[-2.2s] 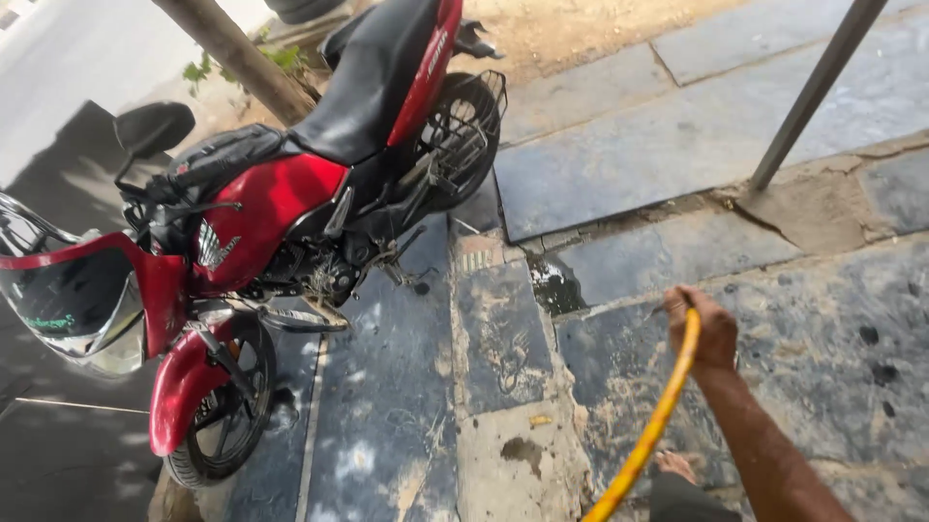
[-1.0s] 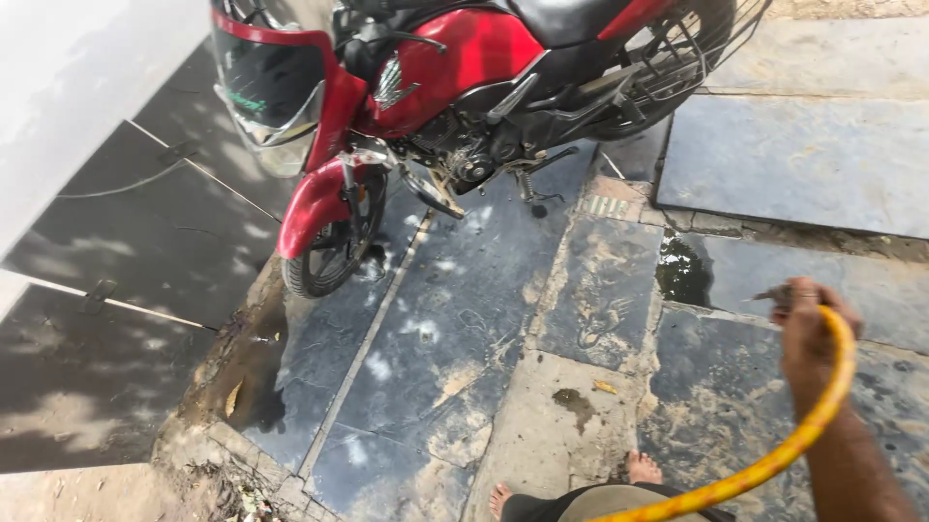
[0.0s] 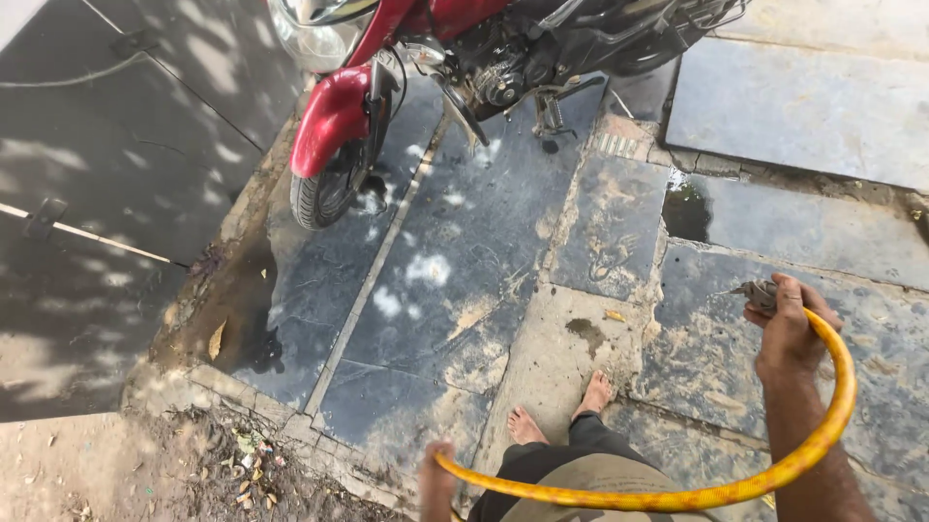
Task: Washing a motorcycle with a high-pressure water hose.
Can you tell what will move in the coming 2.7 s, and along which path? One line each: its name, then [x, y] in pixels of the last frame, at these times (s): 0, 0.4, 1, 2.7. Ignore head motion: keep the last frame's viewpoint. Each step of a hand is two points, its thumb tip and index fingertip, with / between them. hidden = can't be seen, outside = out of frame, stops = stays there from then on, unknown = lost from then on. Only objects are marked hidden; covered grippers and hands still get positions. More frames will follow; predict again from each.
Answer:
yellow hose with spray nozzle: [726, 494] [692, 485] [660, 461] [670, 414]
left hand: [450, 440]/[445, 440] [442, 440]/[437, 443] [437, 450]/[438, 461] [443, 443]/[439, 456]
right hand: [791, 280]/[773, 276] [746, 265]/[732, 260] [688, 243]/[680, 231] [676, 220]/[671, 208]

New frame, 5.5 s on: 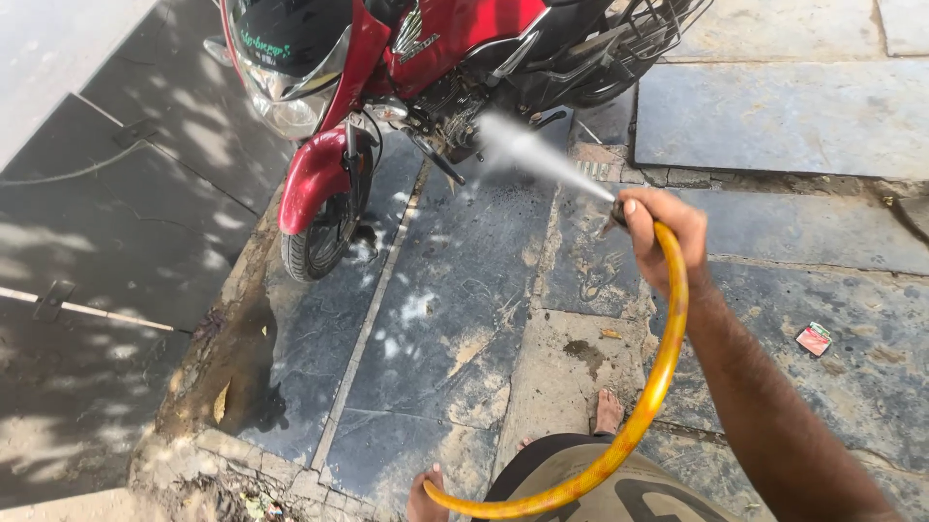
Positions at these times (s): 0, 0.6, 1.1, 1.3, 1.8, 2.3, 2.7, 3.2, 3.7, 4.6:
yellow hose with spray nozzle: [639, 422] [593, 411] [568, 411] [569, 399] [480, 398] [545, 402] [546, 411] [552, 411] [582, 418] [528, 317]
right hand: [631, 202]/[622, 198] [542, 193]/[539, 191] [508, 235]/[508, 226] [506, 224]/[506, 217] [423, 250]/[423, 247] [459, 212]/[454, 204] [485, 220]/[481, 211] [509, 235]/[509, 230] [534, 209]/[531, 203] [492, 176]/[488, 175]

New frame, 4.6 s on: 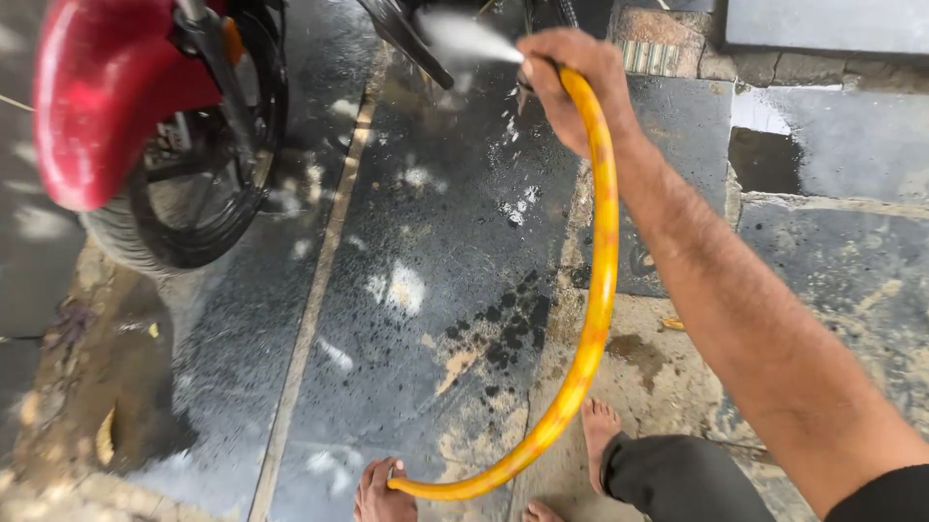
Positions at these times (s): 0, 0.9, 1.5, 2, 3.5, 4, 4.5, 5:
yellow hose with spray nozzle: [586, 362] [566, 332] [536, 347] [532, 320] [446, 292] [377, 322] [378, 304] [353, 348]
left hand: [397, 469]/[391, 469] [459, 351]/[442, 341] [467, 385]/[431, 372] [457, 369]/[433, 356] [424, 367]/[414, 363] [398, 382]/[385, 381] [384, 390]/[373, 384] [357, 422]/[344, 422]
right hand: [533, 56]/[524, 52] [563, 193]/[553, 185] [522, 199]/[516, 194] [506, 200]/[504, 191] unknown

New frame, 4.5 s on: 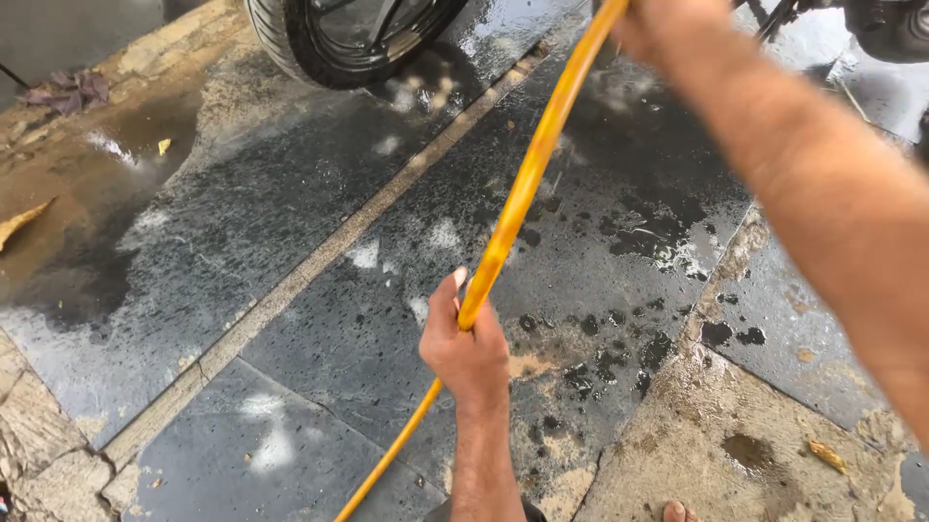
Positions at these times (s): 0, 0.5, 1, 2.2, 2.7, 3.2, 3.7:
yellow hose with spray nozzle: [534, 162] [444, 225] [448, 232] [446, 184] [456, 184] [463, 181] [470, 179]
left hand: [476, 294]/[463, 276] [403, 324]/[385, 312] [404, 326]/[387, 314] [409, 320]/[384, 305] [423, 315]/[398, 298] [429, 311]/[402, 294] [433, 311]/[406, 292]
right hand: [620, 51]/[624, 35] [539, 123]/[543, 105] [545, 127]/[546, 108] [538, 23]/[540, 3] [524, 7]/outside [539, 18]/[547, 2] [533, 14]/[548, 9]

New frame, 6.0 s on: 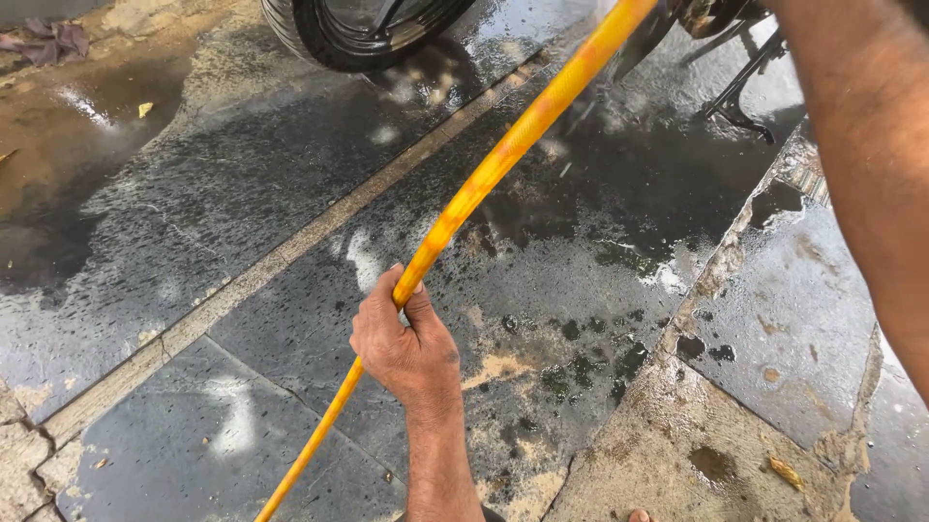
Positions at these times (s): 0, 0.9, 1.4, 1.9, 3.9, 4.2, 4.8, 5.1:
yellow hose with spray nozzle: [501, 160] outside [917, 196] [888, 308] [687, 284] [741, 312] [753, 323] [819, 357]
left hand: [419, 278]/[405, 271] [552, 316]/[542, 298] [605, 290]/[588, 266] [606, 323]/[596, 298] [491, 341]/[489, 325] [526, 336]/[525, 321] [499, 335]/[499, 318] [500, 356]/[511, 343]

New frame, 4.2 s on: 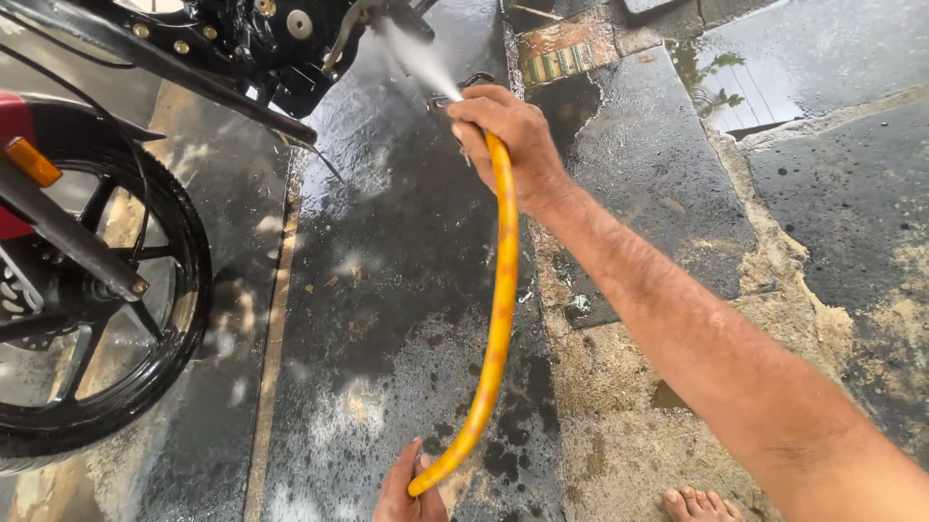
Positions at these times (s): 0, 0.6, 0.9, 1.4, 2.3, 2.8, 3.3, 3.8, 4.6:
yellow hose with spray nozzle: [502, 319] [518, 318] [567, 311] [569, 316] [552, 301] [570, 320] [542, 318] [535, 319] [510, 319]
left hand: [420, 461]/[413, 446] [420, 460]/[412, 445] [438, 472]/[439, 451] [456, 458]/[446, 438] [457, 450]/[446, 437] [457, 453]/[447, 440] [444, 446]/[437, 430] [438, 446]/[429, 431] [426, 456]/[416, 444]
right hand: [456, 126]/[450, 115] [444, 100]/[435, 85] [443, 47]/[428, 32] [378, 84]/[365, 74] [339, 27]/[314, 27] [335, 112]/[319, 105] [420, 129]/[411, 123] [434, 119]/[422, 114] [385, 147]/[378, 142]

